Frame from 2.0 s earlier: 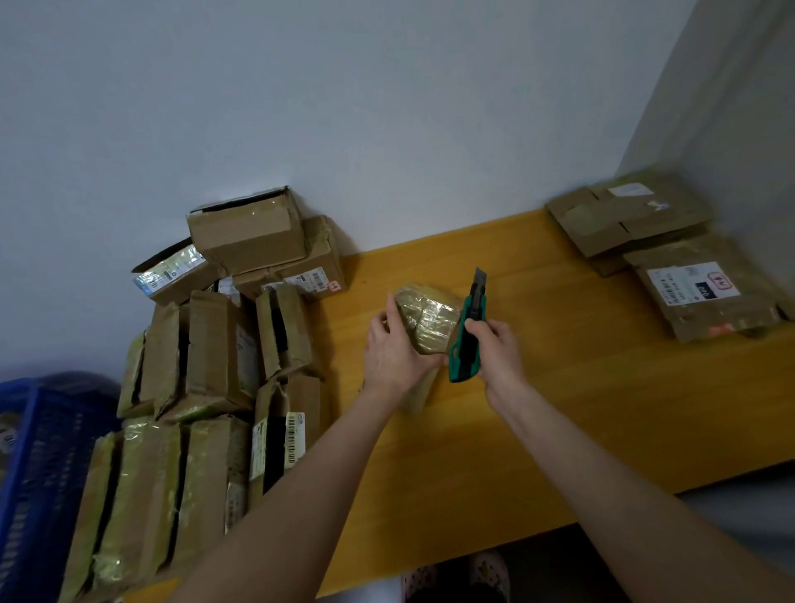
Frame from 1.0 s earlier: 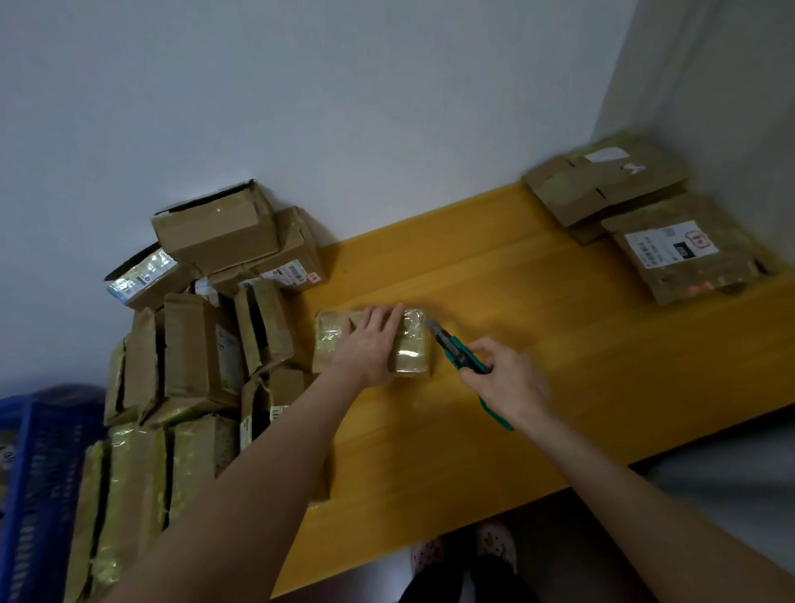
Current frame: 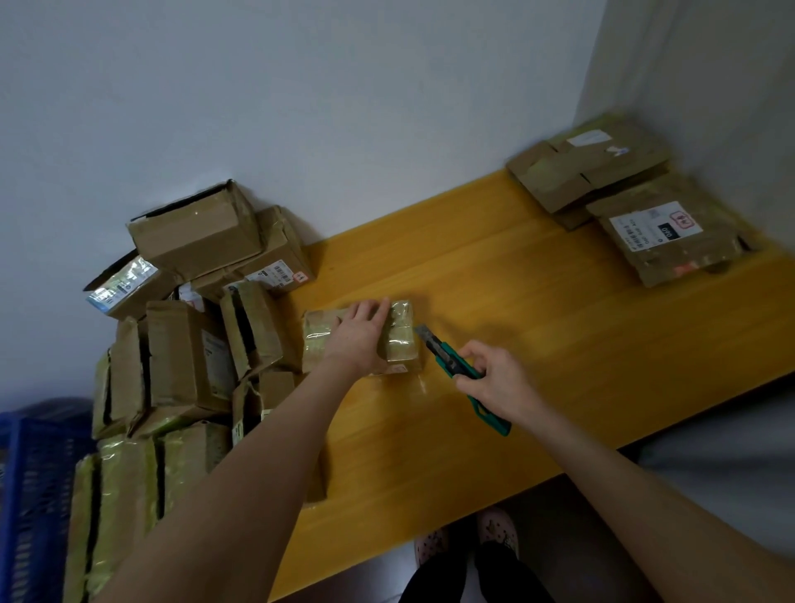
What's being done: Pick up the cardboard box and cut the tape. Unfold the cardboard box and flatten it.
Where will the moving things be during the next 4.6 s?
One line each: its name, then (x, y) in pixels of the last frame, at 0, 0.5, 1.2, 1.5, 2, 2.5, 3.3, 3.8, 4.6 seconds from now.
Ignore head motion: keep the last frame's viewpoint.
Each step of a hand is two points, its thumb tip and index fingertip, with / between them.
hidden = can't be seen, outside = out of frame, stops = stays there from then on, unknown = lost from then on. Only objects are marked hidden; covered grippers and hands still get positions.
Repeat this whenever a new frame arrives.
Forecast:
small cardboard box wrapped in yellow tape: (361, 338) (362, 345) (384, 360) (380, 364) (385, 362) (379, 364) (384, 344) (381, 343) (379, 309)
green utility knife: (462, 374) (481, 364) (450, 360) stops
left hand: (388, 367)/(385, 293) (397, 360)/(376, 294) (375, 351)/(354, 346) (373, 355)/(354, 351) (384, 362)/(338, 321) (361, 349)/(358, 357) (356, 328)/(362, 341) (329, 328)/(333, 332) (345, 268)/(333, 290)
right hand: (453, 376)/(454, 361) (473, 357)/(480, 350) (393, 346)/(418, 353) (386, 359)/(399, 360) (399, 355)/(408, 371) (397, 357)/(405, 365) (392, 338)/(423, 343) (422, 340)/(414, 330) (396, 263)/(430, 225)

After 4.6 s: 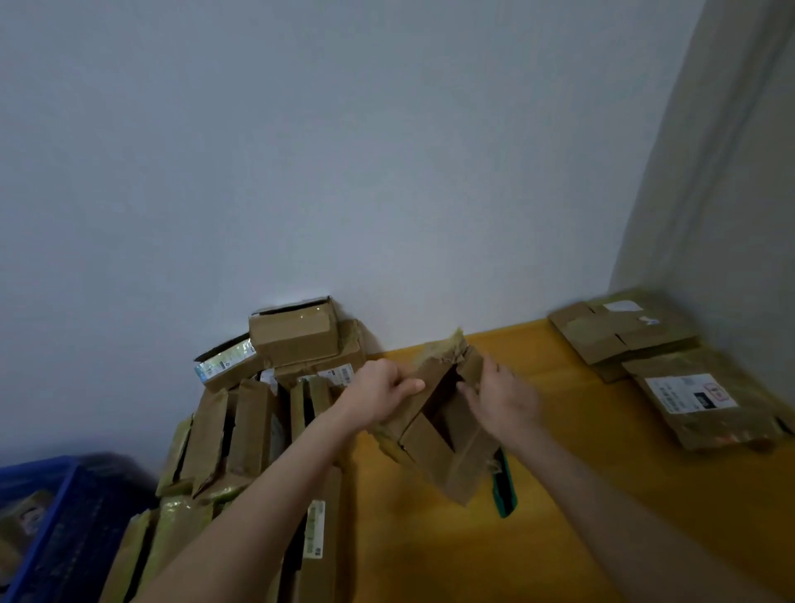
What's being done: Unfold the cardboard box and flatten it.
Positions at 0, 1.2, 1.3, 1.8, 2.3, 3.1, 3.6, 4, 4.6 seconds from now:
small cardboard box wrapped in yellow tape: (439, 416) (440, 372) (441, 374) (396, 394) (428, 405) (436, 401) (418, 395) (440, 393) (429, 403)
left hand: (421, 377)/(406, 393) (370, 390)/(381, 373) (366, 390)/(376, 380) (341, 369)/(359, 390) (390, 442)/(373, 359) (395, 445)/(376, 356) (393, 398)/(370, 388) (377, 398)/(384, 390) (377, 415)/(365, 419)
right hand: (456, 380)/(486, 354) (506, 366)/(518, 400) (509, 369)/(517, 397) (469, 400)/(462, 383) (481, 374)/(479, 383) (480, 390)/(481, 390) (472, 380)/(486, 406) (496, 378)/(495, 400) (524, 385)/(498, 380)

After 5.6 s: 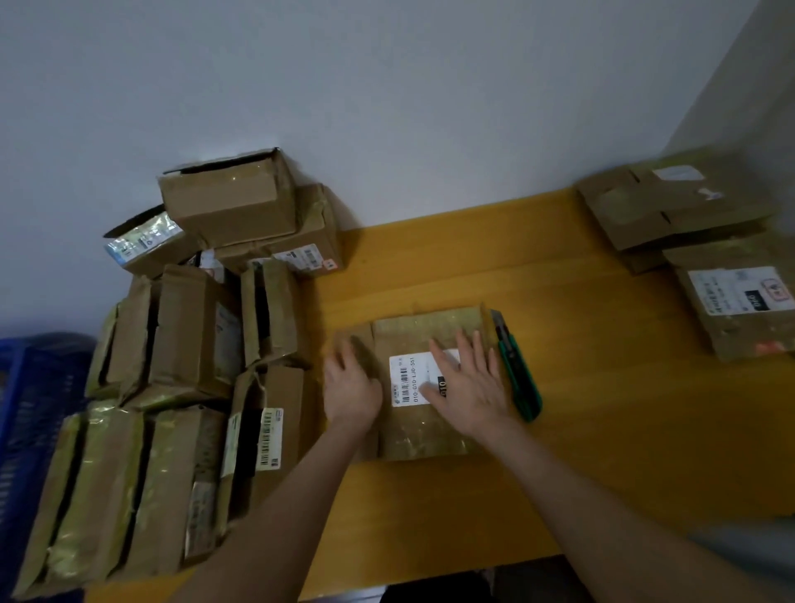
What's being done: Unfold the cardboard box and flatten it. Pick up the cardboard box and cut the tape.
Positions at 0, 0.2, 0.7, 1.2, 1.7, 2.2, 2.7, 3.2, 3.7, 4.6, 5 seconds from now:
small cardboard box wrapped in yellow tape: (420, 384) (413, 381) (409, 381) (408, 384) (408, 390) (413, 374) (613, 261) outside outside (745, 288) (745, 288)
left hand: (373, 376)/(342, 334) (406, 363)/(397, 327) (408, 370)/(397, 337) (408, 400)/(390, 362) (398, 394)/(373, 354) (354, 313)/(351, 317) (495, 238)/(488, 241) (737, 244)/(685, 235) (689, 285)/(641, 238) (293, 316)/(281, 282) (150, 339)/(114, 324)
right hand: (420, 381)/(434, 333) (411, 368)/(416, 328) (413, 368)/(418, 333) (415, 395)/(422, 358) (425, 393)/(433, 354) (455, 389)/(479, 350) (659, 273)/(692, 268) outside (734, 275)/(751, 240) (330, 337)/(343, 298) (217, 359)/(243, 319)

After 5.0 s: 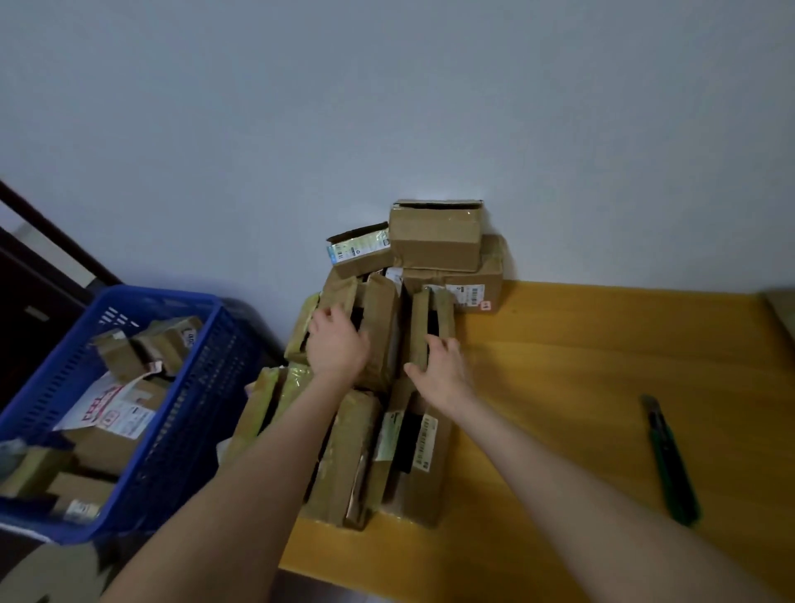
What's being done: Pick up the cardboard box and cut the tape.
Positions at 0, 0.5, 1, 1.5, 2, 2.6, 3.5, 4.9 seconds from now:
green utility knife: (670, 460) (670, 460) (670, 460) (670, 460) (670, 460) (666, 443) (620, 460) (633, 477)
small brown cardboard box with clear tape: (436, 235) (436, 235) (436, 232) (501, 250) (546, 398) (546, 418) (524, 424) (526, 418)
left hand: (359, 327)/(336, 308) (373, 283)/(358, 264) (412, 232)/(391, 226) (484, 255)/(465, 209) (533, 357)/(510, 346) (552, 458)/(560, 370) (525, 463)/(540, 392) (537, 454)/(519, 379)
right hand: (405, 360)/(426, 332) (404, 305)/(433, 284) (455, 247)/(480, 241) (556, 240)/(548, 263) (577, 384)/(602, 388) (642, 462)/(664, 439) (618, 445)/(615, 454) (625, 464)/(635, 448)

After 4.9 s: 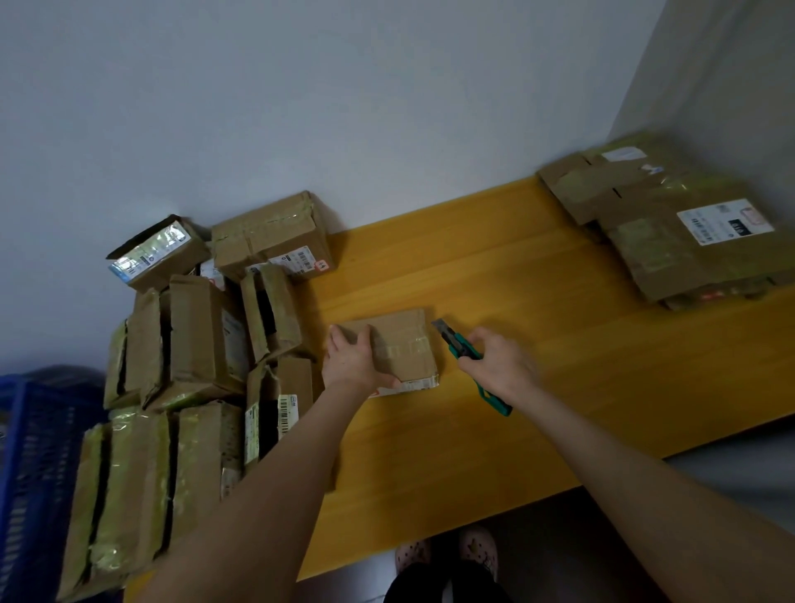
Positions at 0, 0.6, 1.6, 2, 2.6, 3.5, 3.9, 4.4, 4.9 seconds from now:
green utility knife: (472, 363) (477, 371) (422, 338) (417, 342) (426, 354) (437, 354) (432, 352) (424, 355) (431, 360)
small brown cardboard box with clear tape: (384, 354) (384, 353) (374, 351) (378, 342) (392, 336) (393, 338) (396, 339) (387, 334) (386, 325)
left hand: (397, 382)/(363, 323) (396, 382)/(358, 324) (361, 354)/(331, 350) (380, 344)/(353, 347) (375, 336)/(369, 347) (375, 346)/(364, 337) (380, 346)/(367, 340) (376, 337)/(364, 339) (374, 330)/(363, 332)
right hand: (459, 356)/(466, 339) (466, 367)/(463, 347) (418, 332)/(433, 328) (413, 336)/(429, 337) (423, 348)/(436, 346) (431, 334)/(450, 334) (429, 345)/(435, 316) (424, 351)/(431, 335) (428, 357)/(434, 334)

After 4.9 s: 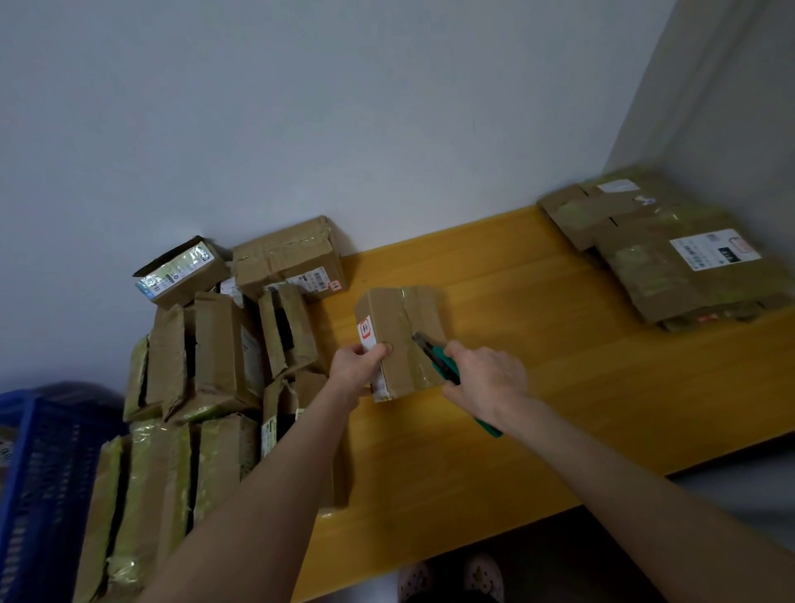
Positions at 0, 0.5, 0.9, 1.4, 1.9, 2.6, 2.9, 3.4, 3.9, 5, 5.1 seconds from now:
green utility knife: (451, 372) (454, 378) (470, 350) (457, 372) (492, 387) (495, 396) (495, 407) (504, 416) (491, 372) stops
small brown cardboard box with clear tape: (401, 342) (401, 325) (402, 379) (394, 373) (404, 367) (404, 370) (406, 371) (401, 370) (412, 398) (421, 399) (421, 399)
left hand: (391, 346)/(379, 348) (387, 329)/(376, 332) (391, 357)/(379, 356) (419, 412)/(393, 334) (412, 405)/(411, 329) (412, 409)/(412, 334) (411, 409)/(415, 335) (414, 403)/(404, 332) (413, 393)/(366, 372) (409, 386)/(379, 356) (403, 386)/(381, 357)
right hand: (444, 372)/(448, 350) (444, 374)/(442, 347) (460, 340)/(472, 336) (448, 364)/(454, 366) (483, 386)/(487, 368) (485, 397)/(482, 376) (485, 411)/(484, 390) (495, 416)/(494, 399) (491, 381)/(499, 358) (436, 399)/(447, 392) (438, 399)/(448, 393)

